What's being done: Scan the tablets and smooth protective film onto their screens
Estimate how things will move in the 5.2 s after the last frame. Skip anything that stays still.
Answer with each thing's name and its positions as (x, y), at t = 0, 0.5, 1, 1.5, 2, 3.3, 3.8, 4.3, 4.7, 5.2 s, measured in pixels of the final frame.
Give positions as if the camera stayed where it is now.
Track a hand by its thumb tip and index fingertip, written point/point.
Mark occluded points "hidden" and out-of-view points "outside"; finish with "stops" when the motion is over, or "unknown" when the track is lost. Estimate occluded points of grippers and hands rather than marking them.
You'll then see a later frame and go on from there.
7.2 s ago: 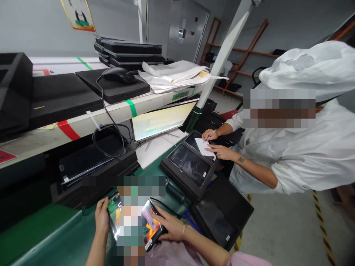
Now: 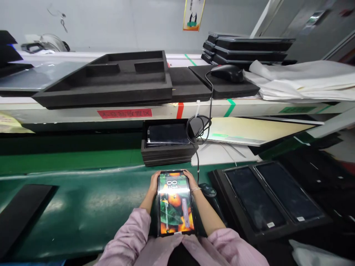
stack of tablets with lit colorful screen: (175, 203) (174, 202) (174, 203) (174, 203) (174, 203) (175, 202) (185, 200) (174, 202) (173, 202) (174, 198)
left hand: (160, 172)/(164, 172) (159, 172)/(162, 172) (158, 172)/(162, 172) (162, 176)/(162, 173) (159, 179)/(162, 173) (166, 207)/(166, 210) (183, 215)/(171, 207) (166, 207)/(163, 201) (167, 216)/(164, 210) (167, 205)/(164, 207)

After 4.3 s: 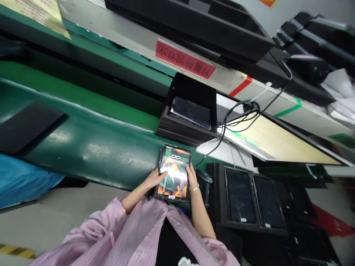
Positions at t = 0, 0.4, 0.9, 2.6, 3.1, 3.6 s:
stack of tablets with lit colorful screen: (174, 174) (173, 173) (177, 170) (177, 177) (172, 180) (170, 182)
left hand: (168, 174)/(164, 169) (166, 181)/(163, 176) (172, 173)/(167, 173) unknown
right hand: (187, 166)/(187, 159) (187, 176)/(187, 168) (188, 176)/(189, 166) (188, 184)/(194, 171) (185, 186)/(187, 175) (184, 188)/(184, 176)

